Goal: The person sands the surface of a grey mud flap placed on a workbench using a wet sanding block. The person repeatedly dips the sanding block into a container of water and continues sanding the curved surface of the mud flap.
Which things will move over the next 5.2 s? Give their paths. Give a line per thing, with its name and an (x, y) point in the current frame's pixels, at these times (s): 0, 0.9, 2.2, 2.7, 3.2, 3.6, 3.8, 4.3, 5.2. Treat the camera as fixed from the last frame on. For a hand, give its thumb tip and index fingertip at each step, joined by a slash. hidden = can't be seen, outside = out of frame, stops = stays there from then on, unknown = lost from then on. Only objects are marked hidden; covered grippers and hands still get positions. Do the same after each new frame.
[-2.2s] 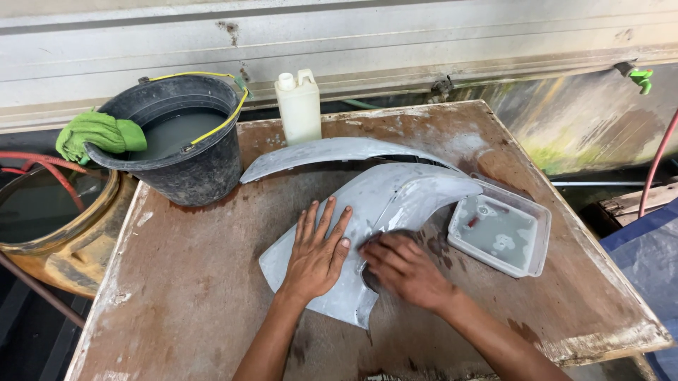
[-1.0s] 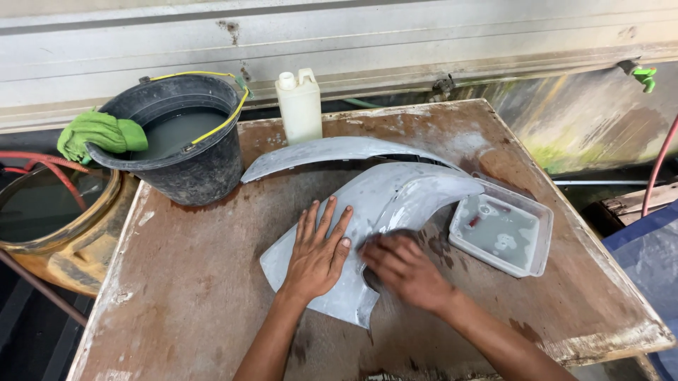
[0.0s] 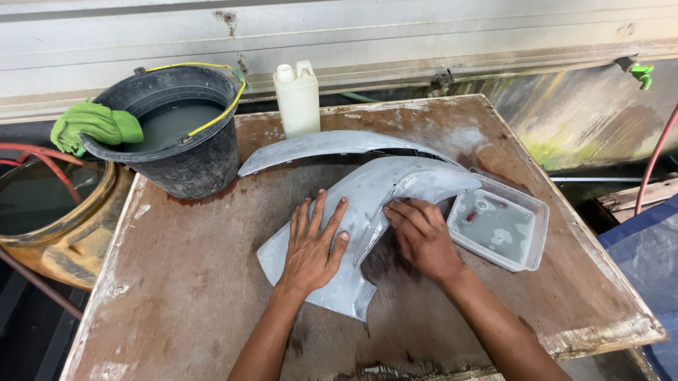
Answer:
left hand: (345, 234)/(345, 201) (345, 236)/(344, 201) (362, 256)/(344, 200) (361, 257)/(344, 200) (363, 258)/(344, 201) (361, 254)/(345, 201) stops
right hand: (393, 222)/(383, 209) (380, 247)/(368, 237) (392, 226)/(383, 210) (393, 238)/(379, 221) (397, 230)/(385, 216) (397, 234)/(380, 220) (398, 234)/(380, 221) (391, 228)/(379, 215) (399, 223)/(381, 206)

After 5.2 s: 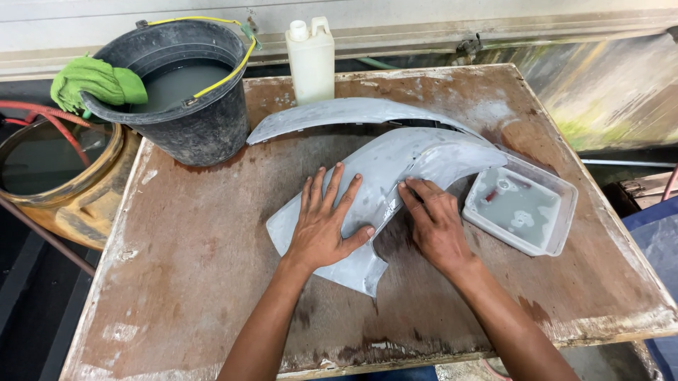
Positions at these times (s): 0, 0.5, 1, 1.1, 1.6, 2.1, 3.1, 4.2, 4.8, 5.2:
small sanding block: (409, 186) (403, 193) (402, 194) (402, 194) (401, 193) (389, 206) (396, 199) hidden (400, 189) (400, 188)
right hand: (416, 203)/(398, 185) (410, 214)/(391, 195) (410, 212)/(391, 193) (410, 213)/(391, 193) (408, 211)/(392, 195) (403, 225)/(381, 211) (396, 219)/(389, 204) (396, 214)/(389, 203) (403, 207)/(391, 192) (395, 218)/(384, 204)

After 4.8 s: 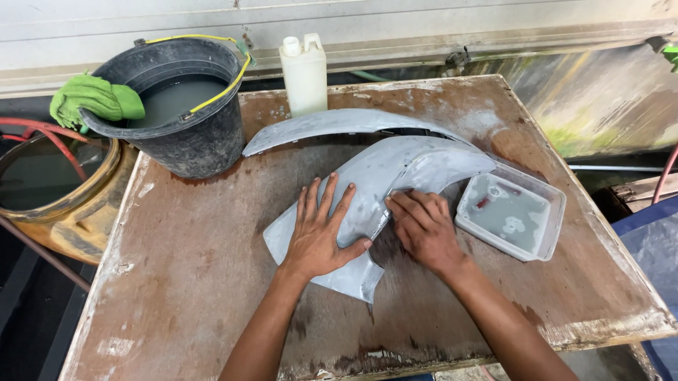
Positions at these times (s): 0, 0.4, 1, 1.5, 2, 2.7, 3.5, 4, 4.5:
small sanding block: (394, 196) (394, 195) (393, 195) (375, 224) (385, 214) (398, 201) (378, 232) (398, 203) (381, 220)
left hand: (370, 244)/(353, 186) (369, 244)/(352, 187) (368, 242)/(353, 186) (351, 225)/(352, 187) (351, 223)/(342, 183) (355, 227)/(342, 183) stops
right hand: (397, 214)/(385, 199) (390, 225)/(378, 212) (397, 215)/(384, 199) (383, 243)/(367, 235) (395, 222)/(385, 210) (400, 219)/(388, 203) (387, 251)/(371, 240) (398, 221)/(389, 205) (388, 246)/(369, 227)

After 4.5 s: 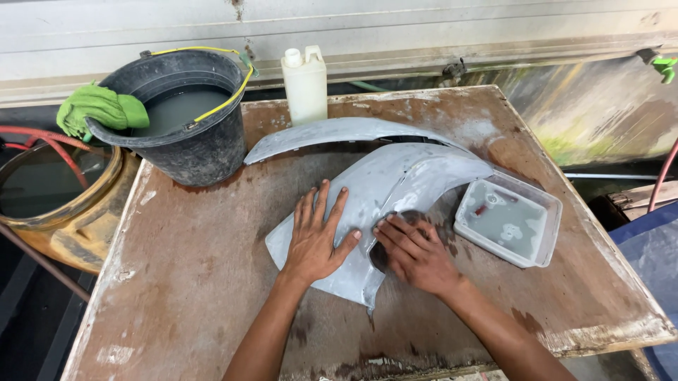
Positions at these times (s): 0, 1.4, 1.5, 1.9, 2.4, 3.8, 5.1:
small sanding block: (383, 222) (398, 201) (399, 200) (398, 199) (405, 196) (408, 190) hidden
right hand: (390, 249)/(372, 230) (393, 227)/(382, 219) (394, 222)/(384, 211) (399, 220)/(387, 204) (394, 216)/(393, 201) (403, 211)/(396, 194) (395, 227)/(381, 210)

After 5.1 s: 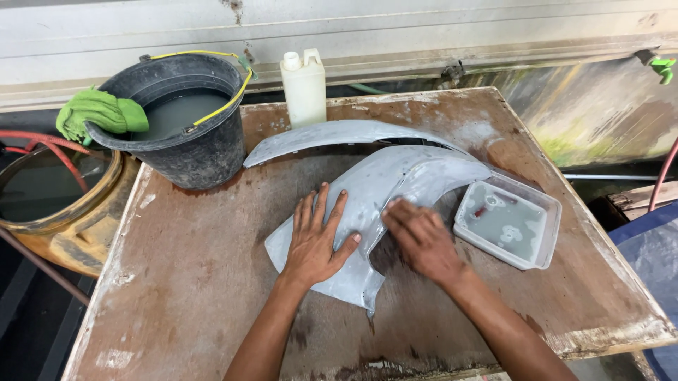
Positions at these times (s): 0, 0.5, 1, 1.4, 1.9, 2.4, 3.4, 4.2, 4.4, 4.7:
small sanding block: hidden (383, 218) (394, 199) (400, 195) (381, 221) hidden hidden hidden hidden hidden
left hand: (357, 237)/(344, 194) (358, 237)/(344, 193) (362, 244)/(342, 193) (365, 246)/(344, 193) (364, 244)/(344, 193) (375, 253)/(340, 191) stops
right hand: (394, 229)/(379, 212) (389, 240)/(373, 225) (395, 220)/(383, 203) (397, 214)/(388, 199) (384, 243)/(369, 231) (400, 215)/(388, 201) (395, 235)/(376, 218) (396, 230)/(378, 217) (419, 194)/(403, 177) (415, 204)/(395, 191)

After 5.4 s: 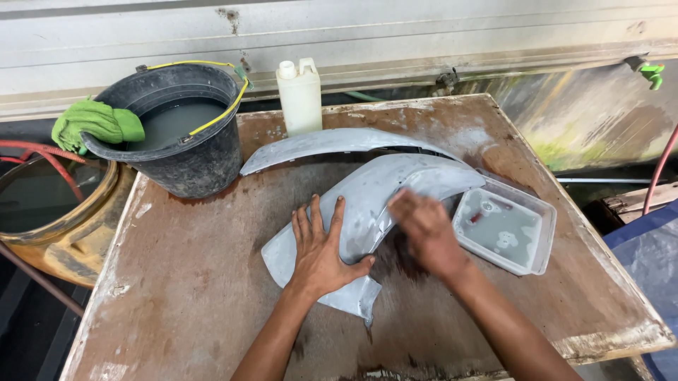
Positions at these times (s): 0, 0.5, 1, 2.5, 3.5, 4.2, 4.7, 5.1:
small sanding block: hidden hidden (388, 230) hidden hidden hidden (416, 173) hidden
left hand: (369, 262)/(341, 199) (371, 267)/(342, 201) (361, 238)/(333, 199) (358, 246)/(350, 203) (351, 240)/(350, 205) stops
right hand: (406, 220)/(384, 204) (395, 237)/(372, 227) (397, 255)/(377, 240) (416, 207)/(401, 190) (414, 206)/(395, 192) (413, 209)/(396, 193) (419, 192)/(403, 175) (404, 224)/(386, 215)

